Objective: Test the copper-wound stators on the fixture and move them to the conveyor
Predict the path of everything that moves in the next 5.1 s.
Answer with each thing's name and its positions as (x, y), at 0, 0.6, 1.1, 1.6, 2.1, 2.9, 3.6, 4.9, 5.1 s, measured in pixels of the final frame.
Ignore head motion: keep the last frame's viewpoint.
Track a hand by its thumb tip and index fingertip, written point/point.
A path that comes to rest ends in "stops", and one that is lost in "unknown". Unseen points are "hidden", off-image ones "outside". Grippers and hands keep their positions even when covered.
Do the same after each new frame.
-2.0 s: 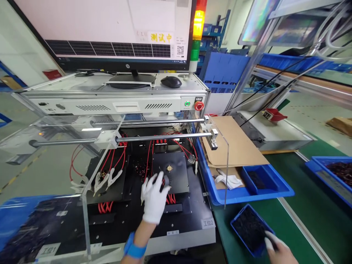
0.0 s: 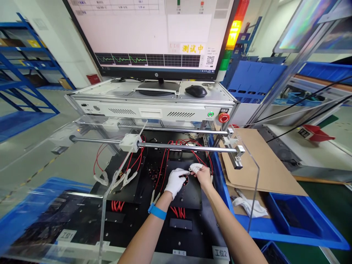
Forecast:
left hand: (183, 178)/(189, 173) (182, 178)/(189, 173) (182, 178)/(188, 173) (187, 183)/(189, 172) (187, 181)/(189, 172) (187, 181)/(178, 164) (187, 182)/(177, 166) (181, 188)/(184, 187) (183, 189)/(185, 188)
right hand: (190, 165)/(190, 167) (189, 165)/(189, 167) (187, 167)/(192, 173) (186, 167)/(191, 172) (195, 170)/(192, 167) (186, 173)/(185, 176) (183, 177)/(181, 179) (200, 187)/(205, 180) unknown

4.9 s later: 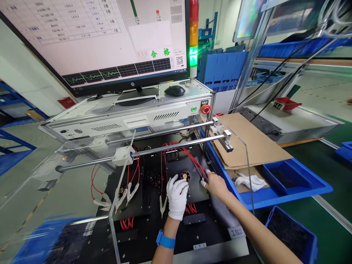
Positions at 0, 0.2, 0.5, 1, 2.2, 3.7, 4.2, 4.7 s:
clear acrylic sliding cover: (71, 194) (71, 194) (71, 194) (71, 194) (71, 194) (143, 180) (160, 154) (160, 154)
white test clip with red leads: (163, 205) (163, 205) (163, 205) (163, 205) (171, 194) (178, 188) stops
white test clip with red leads: (205, 182) (201, 180) (195, 178) (192, 180) stops
white test clip with red leads: (103, 202) (103, 202) (103, 202) (103, 202) (103, 202) (103, 202) (105, 193) (91, 214)
left hand: (185, 186)/(188, 184) (187, 186)/(189, 184) (188, 186)/(189, 184) (187, 186)/(188, 184) (169, 189)/(165, 183) (86, 257)/(90, 249) (100, 198)/(92, 187) outside

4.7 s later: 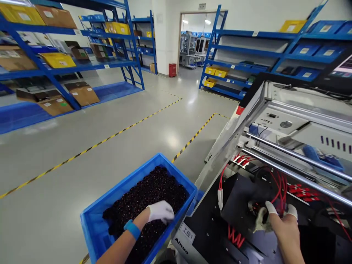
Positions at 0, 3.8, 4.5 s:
white test clip with red leads: (261, 220) (297, 241) hidden
white test clip with red leads: (272, 222) (307, 243) hidden
left hand: (172, 220)/(176, 217) (266, 213)/(265, 210) (263, 216)/(268, 204)
right hand: (267, 202)/(283, 205) outside (282, 203)/(279, 202)

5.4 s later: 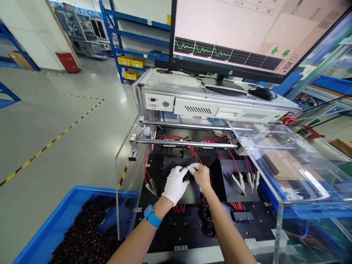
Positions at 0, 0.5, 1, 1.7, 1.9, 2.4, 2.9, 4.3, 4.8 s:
copper-wound stator: (186, 176) (185, 175) (183, 176) (181, 181) (178, 179) (179, 180) (178, 180) (184, 178) (183, 176)
left hand: (187, 181)/(188, 169) (187, 181)/(189, 169) (186, 182)/(180, 162) (184, 183)/(178, 165) (176, 183)/(177, 170) (174, 187)/(180, 174) (179, 184)/(184, 179) (186, 186)/(189, 186) (185, 186)/(187, 188)
right hand: (189, 166)/(189, 166) (193, 170)/(188, 167) (185, 170)/(182, 173) (186, 175)/(180, 174) (185, 175)/(180, 173) (183, 174)/(179, 171) (195, 174)/(192, 165) (191, 165)/(194, 165) (197, 177)/(200, 181)

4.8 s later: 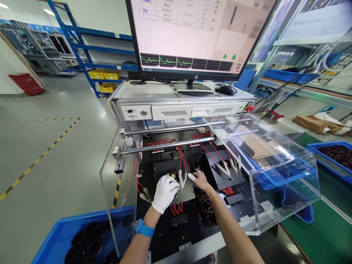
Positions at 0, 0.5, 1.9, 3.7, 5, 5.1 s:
copper-wound stator: (173, 177) (175, 176) hidden (180, 177) stops
white test clip with red leads: (234, 166) (234, 166) (234, 166) (227, 164) (238, 155) (238, 155)
white test clip with red leads: (239, 162) (239, 162) (239, 162) (226, 170) (237, 160) (237, 160)
white test clip with red leads: (146, 196) (146, 196) (158, 190) (156, 187) stops
left hand: (178, 186)/(180, 187) (180, 183)/(181, 183) (155, 186)/(154, 185) unknown
right hand: (189, 175)/(192, 178) (190, 167)/(191, 165) (170, 188)/(168, 188) (234, 159)/(233, 155) unknown

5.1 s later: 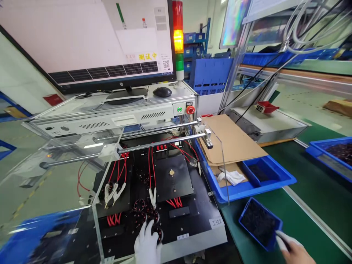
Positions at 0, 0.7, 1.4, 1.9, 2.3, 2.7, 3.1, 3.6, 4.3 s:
copper-wound stator: (157, 234) (173, 174) (171, 171) (176, 173) stops
left hand: (154, 243)/(158, 238) (175, 177)/(174, 173) (174, 170)/(174, 163) (178, 176)/(179, 169) stops

